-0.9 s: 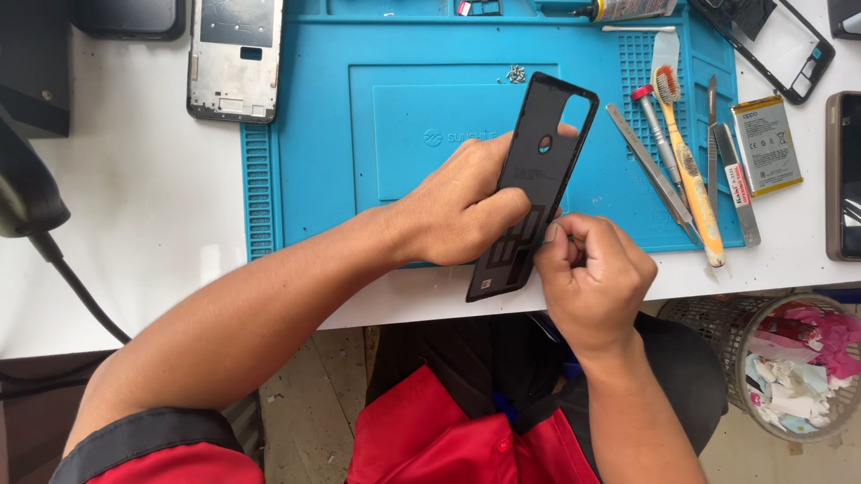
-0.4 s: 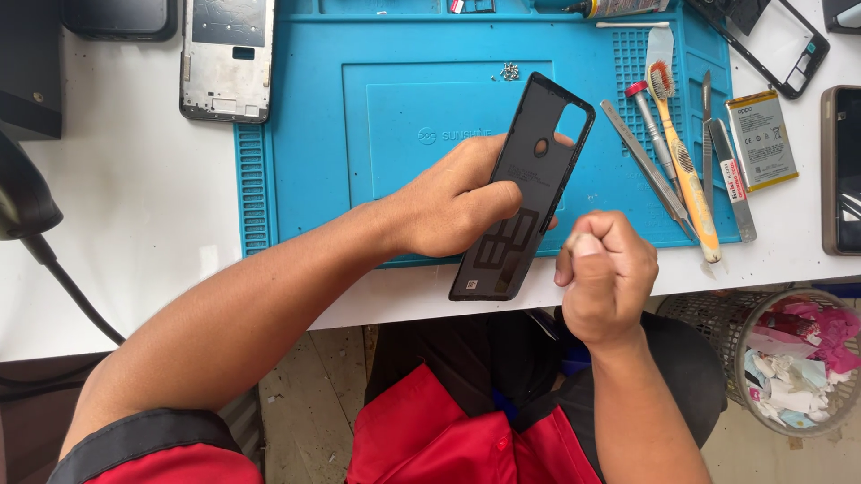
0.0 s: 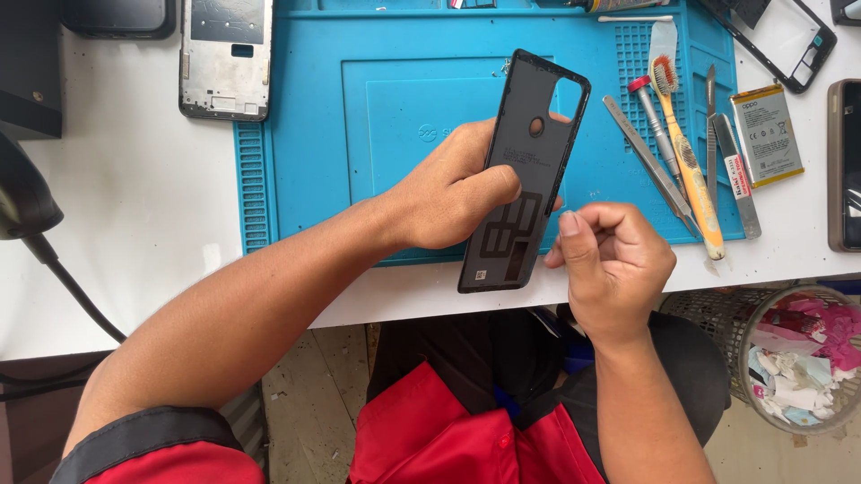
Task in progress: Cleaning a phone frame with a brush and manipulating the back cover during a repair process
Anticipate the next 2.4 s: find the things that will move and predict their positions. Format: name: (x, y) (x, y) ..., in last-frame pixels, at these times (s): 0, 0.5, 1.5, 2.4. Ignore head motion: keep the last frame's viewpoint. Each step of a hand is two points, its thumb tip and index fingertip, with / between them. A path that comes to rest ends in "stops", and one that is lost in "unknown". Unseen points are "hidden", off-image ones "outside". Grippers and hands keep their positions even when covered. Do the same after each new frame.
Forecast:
black phone back cover: (525, 171) (541, 180) (541, 189) (536, 206)
left hand: (513, 186)/(515, 191) (527, 190)/(510, 205) (519, 199)/(505, 214) (517, 208)/(505, 221)
right hand: (572, 212)/(567, 232) (565, 211)/(557, 218) (576, 227)/(553, 241) (564, 221)/(563, 242)

